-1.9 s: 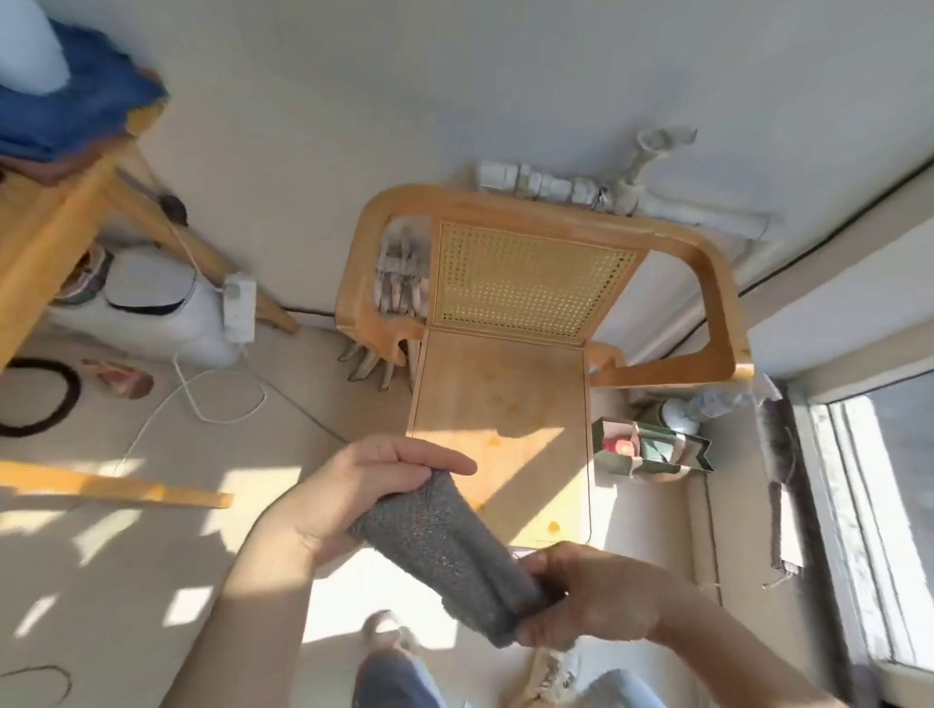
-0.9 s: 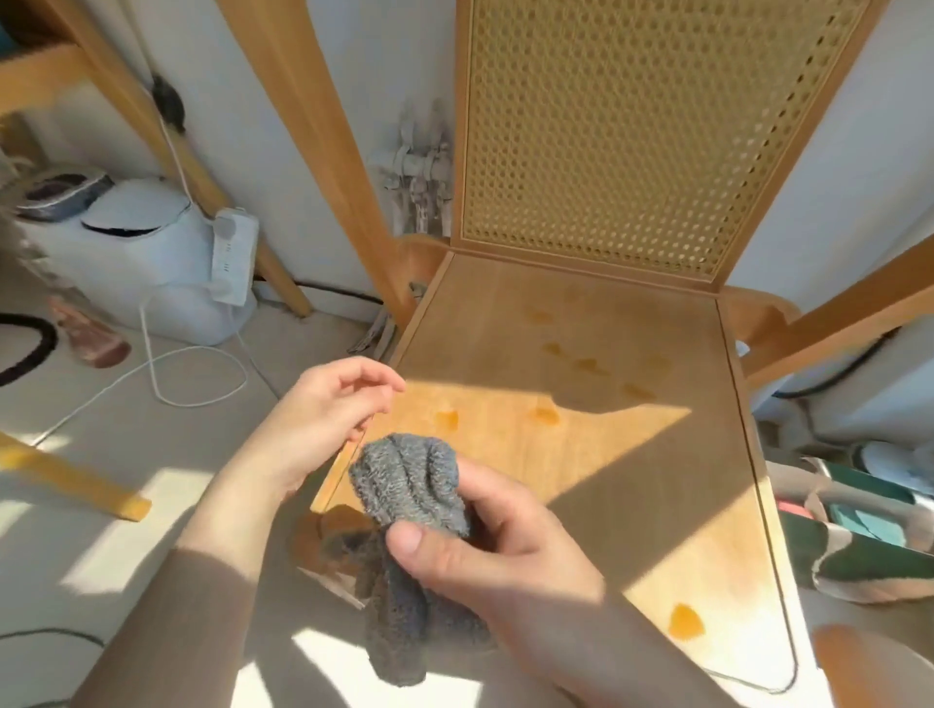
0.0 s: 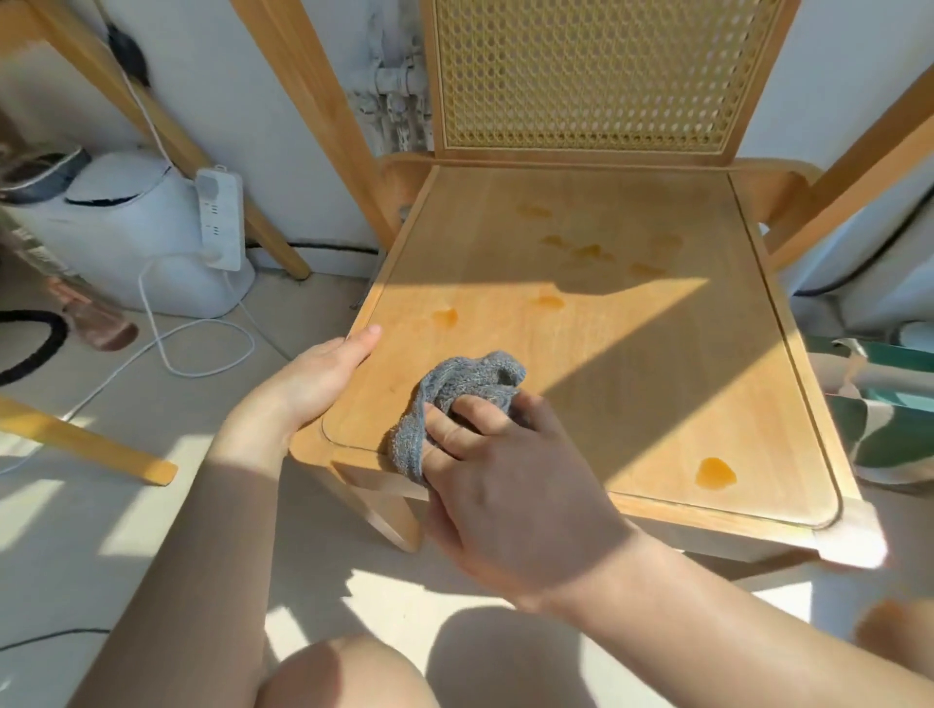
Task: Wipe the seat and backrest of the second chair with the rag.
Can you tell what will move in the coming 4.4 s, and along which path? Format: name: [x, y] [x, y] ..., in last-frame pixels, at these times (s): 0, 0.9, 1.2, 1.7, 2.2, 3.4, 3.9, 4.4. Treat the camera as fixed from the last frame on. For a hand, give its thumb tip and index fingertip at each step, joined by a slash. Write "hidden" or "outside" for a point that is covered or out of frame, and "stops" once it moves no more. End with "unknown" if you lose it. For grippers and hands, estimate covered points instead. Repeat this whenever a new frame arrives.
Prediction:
gray rag: [450, 397] [512, 376] [602, 373] [420, 350] [464, 346] [439, 270] [523, 309] [616, 310]
left hand: [377, 310]/[371, 343] [384, 326]/[359, 300] [381, 317]/[357, 314] [361, 323]/[351, 325] [385, 307]/[385, 357] [403, 251]/[409, 276] [441, 265]/[398, 244] [435, 266]/[403, 255]
right hand: [436, 495]/[441, 468] [491, 481]/[490, 412] [596, 420]/[608, 402] [398, 411]/[408, 395] [463, 410]/[476, 407] [420, 309]/[422, 272] [497, 337]/[509, 304] [594, 369]/[604, 372]

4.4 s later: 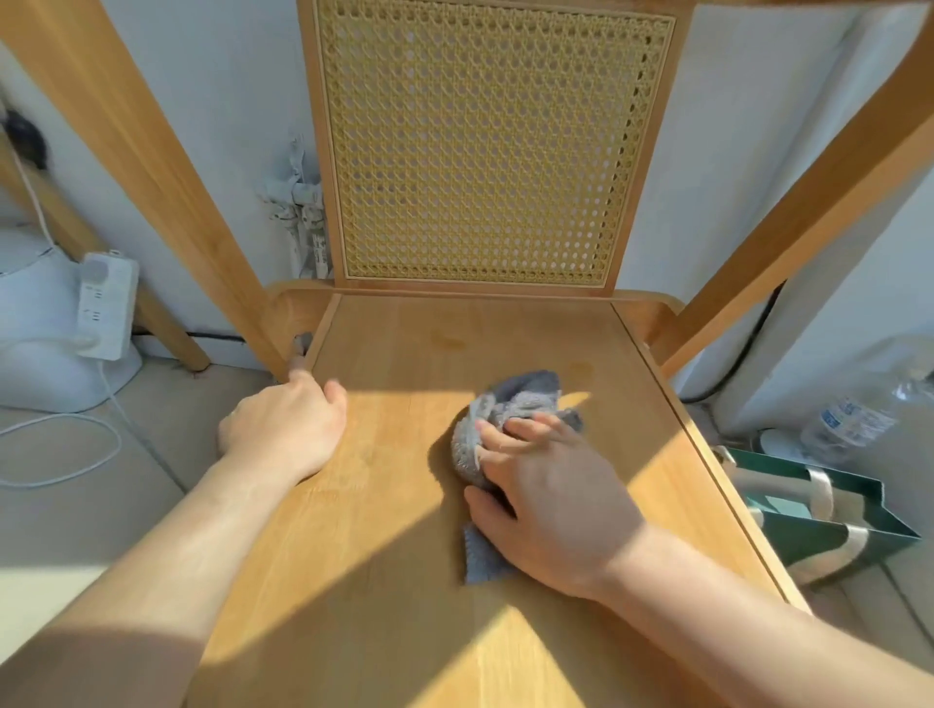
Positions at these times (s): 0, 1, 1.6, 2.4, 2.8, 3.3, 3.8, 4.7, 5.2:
gray rag: [499, 423] [412, 502] [427, 429] [340, 306] [523, 303] [418, 371] [494, 326] [429, 317] [417, 322]
left hand: [323, 371]/[293, 357] [328, 378]/[289, 384] [321, 389]/[286, 372] [329, 350]/[314, 340] [332, 341]/[312, 327] [318, 359]/[294, 335] [302, 375]/[280, 346] [291, 373]/[280, 340] [292, 362]/[272, 326]
right hand: [476, 487]/[492, 487] [385, 629]/[397, 573] [418, 500]/[416, 487] [327, 330]/[321, 320] [515, 326]/[518, 318] [388, 435]/[389, 403] [468, 346]/[471, 336] [432, 332]/[420, 322] [407, 329]/[402, 310]

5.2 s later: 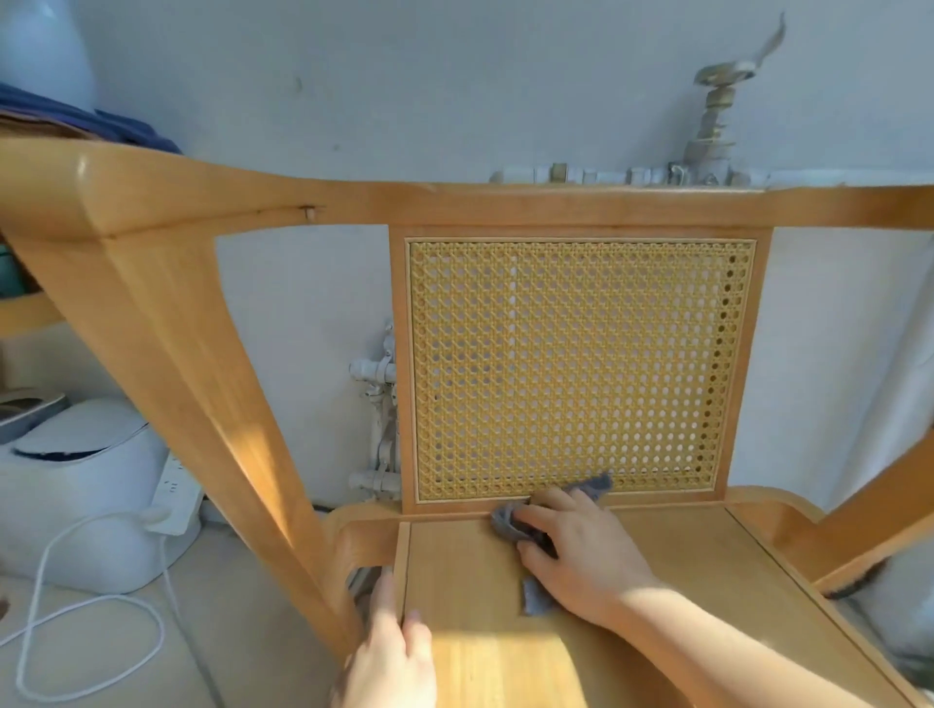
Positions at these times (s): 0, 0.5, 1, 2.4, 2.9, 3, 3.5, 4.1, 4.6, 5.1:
gray rag: [528, 526] [504, 525] [512, 527] [247, 450] [21, 295] outside outside [248, 164] [284, 164] [376, 161]
left hand: [404, 591]/[380, 539] [410, 591]/[384, 548] [404, 602]/[389, 578] [236, 580]/[230, 543] outside unknown
right hand: [521, 537]/[508, 509] [496, 553]/[481, 514] [481, 562]/[483, 517] [238, 441]/[211, 357] outside/[63, 137] outside outside/[40, 205] [197, 159]/[253, 160] [220, 147]/[262, 182] [372, 171]/[397, 177]

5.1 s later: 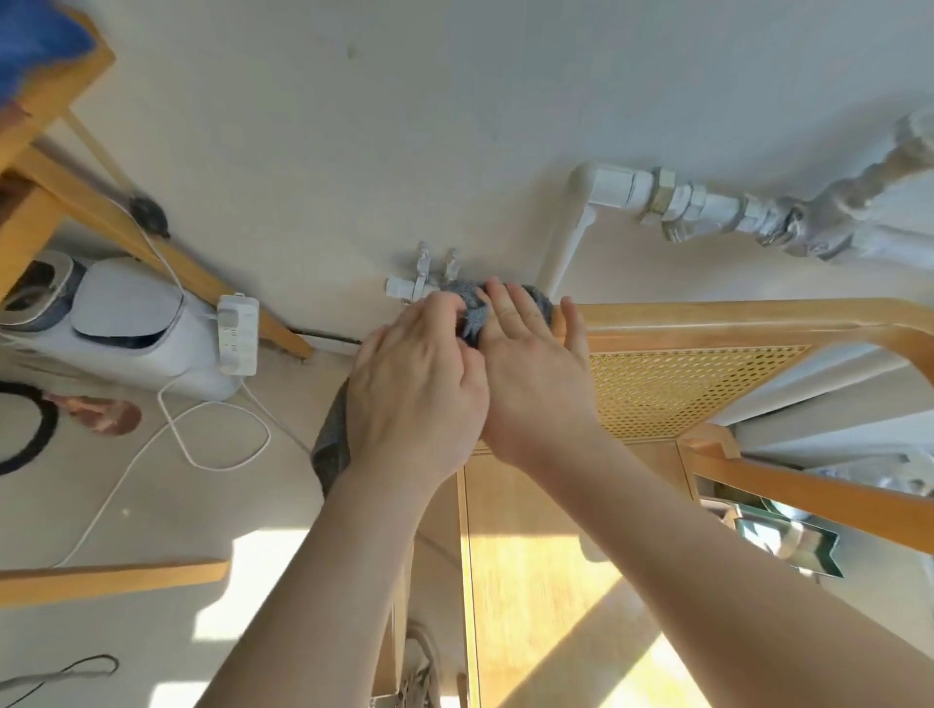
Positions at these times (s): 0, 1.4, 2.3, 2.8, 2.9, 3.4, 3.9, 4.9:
gray rag: [467, 321] [411, 375] [486, 345] [449, 355] [472, 340] [578, 320] [631, 333] [823, 319]
left hand: [452, 336]/[455, 314] [416, 385]/[384, 377] [434, 362]/[406, 349] [397, 392]/[396, 363] [419, 359]/[425, 323] [585, 324]/[569, 309] [642, 341]/[620, 303] [784, 315]/[781, 299]
right hand: [467, 346]/[478, 282] [465, 371]/[455, 303] [600, 344]/[570, 317] [579, 334]/[560, 312] [580, 333]/[564, 310] [602, 335]/[591, 282] [683, 357]/[669, 303] [810, 309]/[819, 283]

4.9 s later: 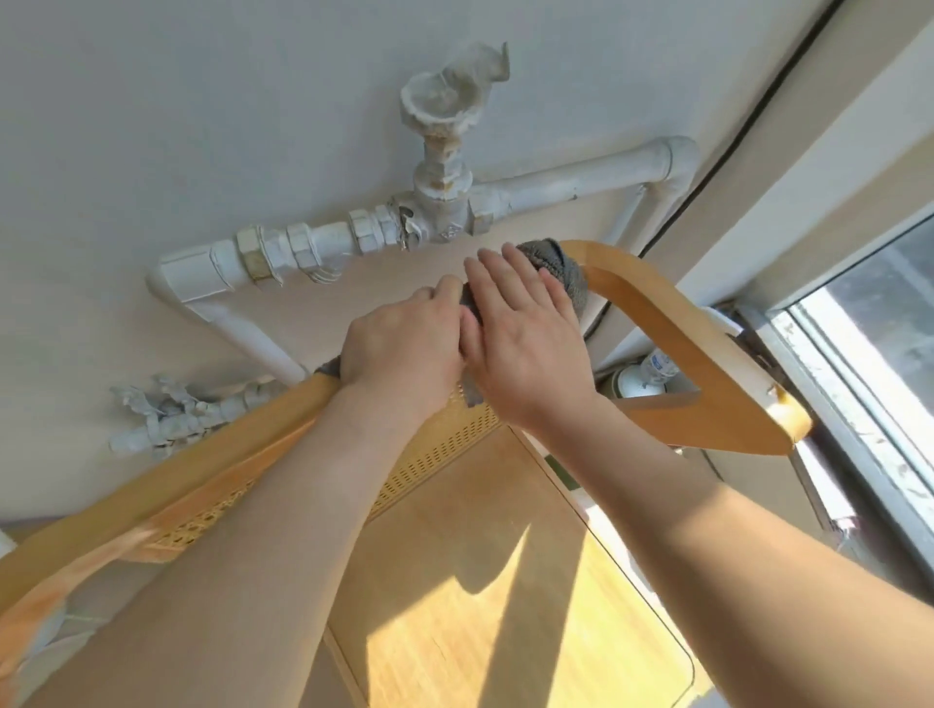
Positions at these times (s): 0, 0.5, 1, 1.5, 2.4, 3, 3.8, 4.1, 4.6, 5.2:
gray rag: [489, 299] [488, 317] [507, 302] [489, 319] [565, 293] [690, 352] [673, 343] [685, 371] [559, 300] [697, 380]
left hand: [455, 314]/[449, 295] [411, 345]/[391, 341] [406, 342]/[415, 309] [473, 318]/[445, 295] [521, 290]/[458, 297] [523, 289]/[460, 296] [528, 290]/[458, 301] [529, 285]/[463, 296] [514, 272]/[467, 289] [368, 403]/[320, 395]
right hand: [460, 304]/[473, 263] [418, 345]/[416, 288] [417, 328]/[426, 279] [461, 304]/[483, 270] [579, 283]/[598, 253] [708, 316]/[682, 353] [685, 360]/[708, 321] [680, 361]/[731, 354] [563, 282]/[534, 227] [737, 384]/[759, 363]

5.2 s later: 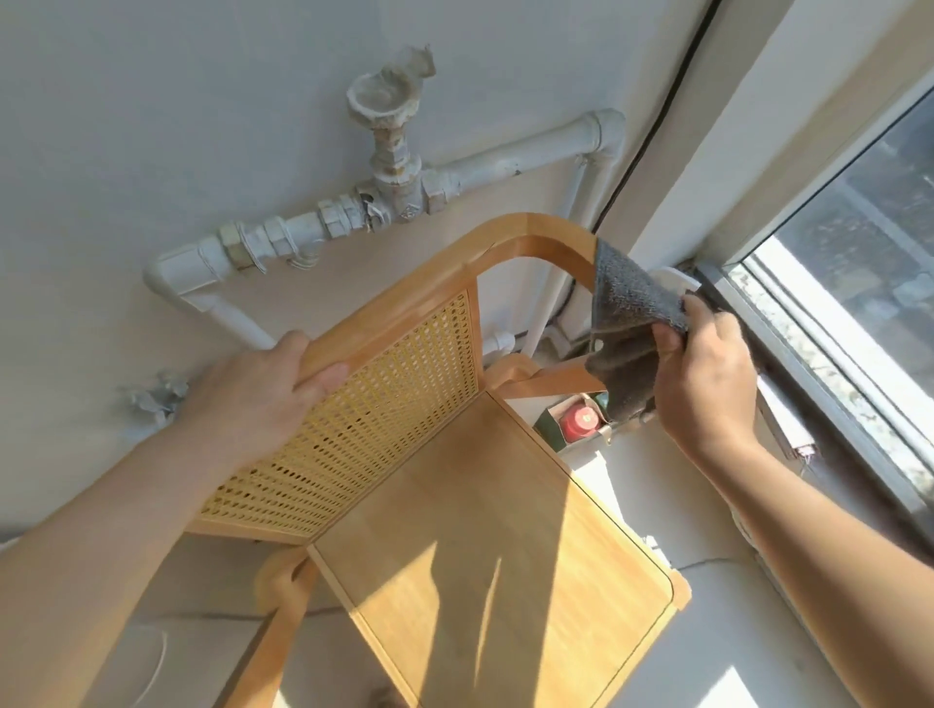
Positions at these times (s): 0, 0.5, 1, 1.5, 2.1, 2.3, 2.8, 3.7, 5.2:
gray rag: [630, 324] [628, 329] [337, 432] [388, 377] [412, 351] [361, 362] [367, 359] [391, 402] [365, 442]
left hand: [345, 366]/[304, 366] [338, 363]/[300, 382] [311, 345]/[286, 386] [316, 340]/[293, 380] [315, 344]/[300, 382] [315, 346]/[304, 377] [311, 350]/[299, 380] [307, 337]/[288, 378] [318, 340]/[296, 386]
right hand: [661, 322]/[681, 303] [529, 334]/[549, 301] [271, 430]/[323, 386] [368, 368]/[397, 339] [418, 345]/[451, 309] [326, 376]/[367, 337] [328, 373]/[382, 343] [436, 356]/[466, 345] [379, 408]/[422, 398]

